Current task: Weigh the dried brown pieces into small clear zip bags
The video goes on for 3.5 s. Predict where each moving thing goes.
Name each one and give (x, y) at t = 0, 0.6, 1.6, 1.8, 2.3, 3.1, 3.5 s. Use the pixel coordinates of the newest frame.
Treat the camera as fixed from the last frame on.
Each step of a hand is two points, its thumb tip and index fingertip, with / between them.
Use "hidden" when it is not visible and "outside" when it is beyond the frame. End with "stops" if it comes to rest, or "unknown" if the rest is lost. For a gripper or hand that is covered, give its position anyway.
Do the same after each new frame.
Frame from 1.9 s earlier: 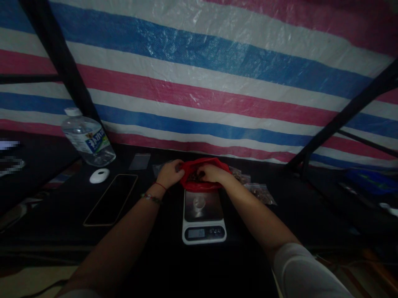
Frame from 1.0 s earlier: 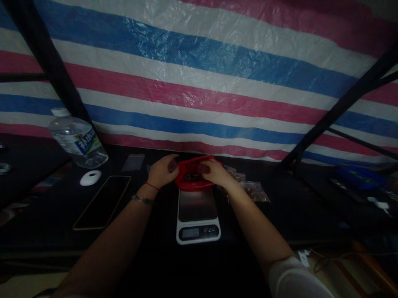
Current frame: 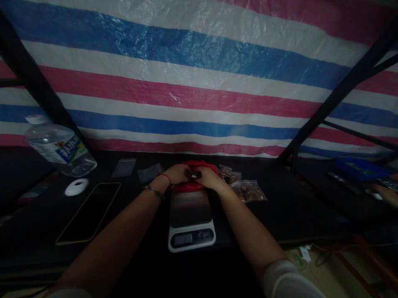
small clear plastic cup: (196, 175) (196, 171) (191, 183) (191, 197) stops
small clear zip bag: hidden hidden (163, 168) (164, 167) (165, 169) (169, 171) (173, 168)
right hand: (196, 180)/(193, 178) (193, 178)/(190, 170) (191, 192)/(185, 181) (192, 208)/(185, 195) (201, 176)/(198, 175) (178, 168)/(173, 169) (171, 175)/(172, 170)

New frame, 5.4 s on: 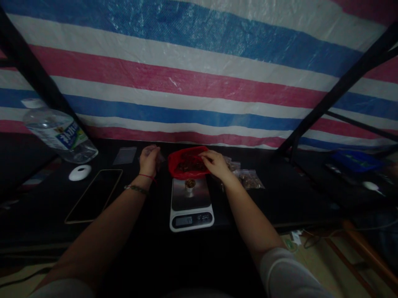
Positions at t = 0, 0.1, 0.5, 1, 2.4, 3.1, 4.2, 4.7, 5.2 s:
right hand: (203, 157)/(198, 157) (201, 160)/(194, 159) (188, 169)/(182, 167) (187, 171)/(181, 170) (186, 170)/(180, 170) (185, 168)/(180, 169) (187, 166)/(182, 166) (189, 185)/(186, 188) (189, 186)/(186, 186)

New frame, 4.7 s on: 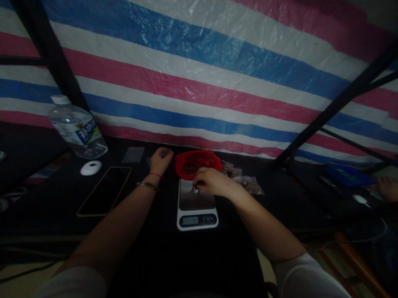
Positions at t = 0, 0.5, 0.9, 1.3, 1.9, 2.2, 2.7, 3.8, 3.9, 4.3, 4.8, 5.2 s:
right hand: (198, 186)/(195, 189) (198, 187)/(195, 187) (202, 166)/(198, 165) (202, 169)/(199, 170) (201, 183)/(198, 179) (204, 180)/(200, 178) (201, 184)/(196, 184) (190, 181)/(188, 182) (191, 179)/(187, 182) (190, 181)/(188, 180) (195, 168)/(194, 169) (194, 183)/(195, 182)

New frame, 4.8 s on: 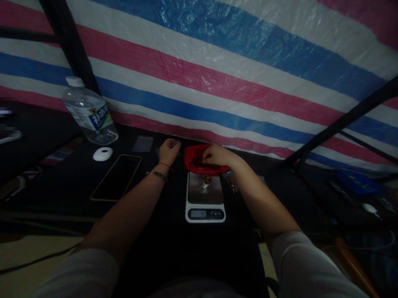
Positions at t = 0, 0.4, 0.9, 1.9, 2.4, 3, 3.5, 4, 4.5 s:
small clear zip bag: (172, 144) (171, 143) (170, 144) (170, 143) (166, 142) (165, 141) (176, 145) (180, 147) (179, 147)
left hand: (179, 143)/(177, 142) (178, 143)/(177, 142) (178, 143)/(176, 142) (178, 142)/(175, 142) (174, 140)/(171, 140) (173, 140)/(168, 138) (184, 147)/(180, 143) (188, 149)/(183, 143) (187, 149)/(183, 145)
right hand: (205, 162)/(203, 162) (203, 177)/(203, 176) (205, 178)/(203, 178) (210, 162)/(207, 162) (176, 176)/(175, 176) (181, 170)/(179, 171) (218, 153)/(218, 156) (225, 156)/(221, 153) (215, 160)/(212, 161)

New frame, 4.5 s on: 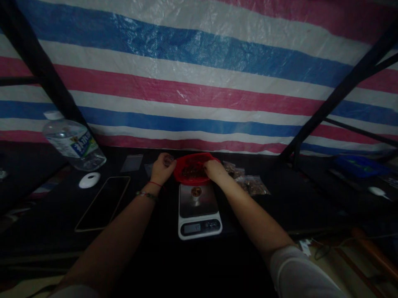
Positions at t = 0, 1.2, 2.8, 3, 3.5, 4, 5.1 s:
small clear plastic cup: (197, 193) (198, 186) (199, 186) (199, 186) (199, 186) (199, 186) (202, 170)
small clear zip bag: (167, 161) (166, 159) (194, 166) (195, 165) (192, 164) (188, 163) (186, 170)
left hand: (175, 161)/(171, 158) (174, 161)/(170, 157) (190, 171)/(184, 149) (187, 167)/(184, 153) (183, 161)/(182, 158) (189, 172)/(182, 152) (193, 176)/(191, 166)
right hand: (205, 168)/(203, 169) (195, 193)/(195, 186) (199, 173)/(193, 163) (202, 168)/(197, 160) (198, 170)/(193, 161) (193, 169)/(189, 159) (202, 177)/(198, 166)

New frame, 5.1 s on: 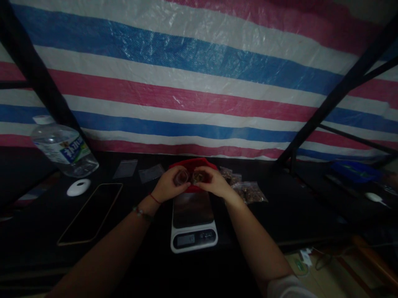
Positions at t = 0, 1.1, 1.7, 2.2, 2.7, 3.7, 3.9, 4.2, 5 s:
small clear plastic cup: (198, 177) (196, 175) (189, 197) stops
small clear zip bag: (181, 177) (181, 178) (164, 177) (169, 176) (184, 168) (190, 173) (190, 174) (190, 173) (195, 167)
left hand: (188, 183)/(187, 172) (191, 182)/(188, 175) (157, 164)/(175, 164) (162, 167)/(178, 166) (183, 175)/(182, 165) (184, 171)/(182, 171) stops
right hand: (197, 185)/(194, 173) (197, 182)/(193, 164) (189, 195)/(183, 175) (180, 168)/(178, 167) (197, 167)/(197, 166) (197, 168)/(196, 170) (198, 167)/(197, 169) (197, 167)/(197, 168) (202, 164)/(201, 164)

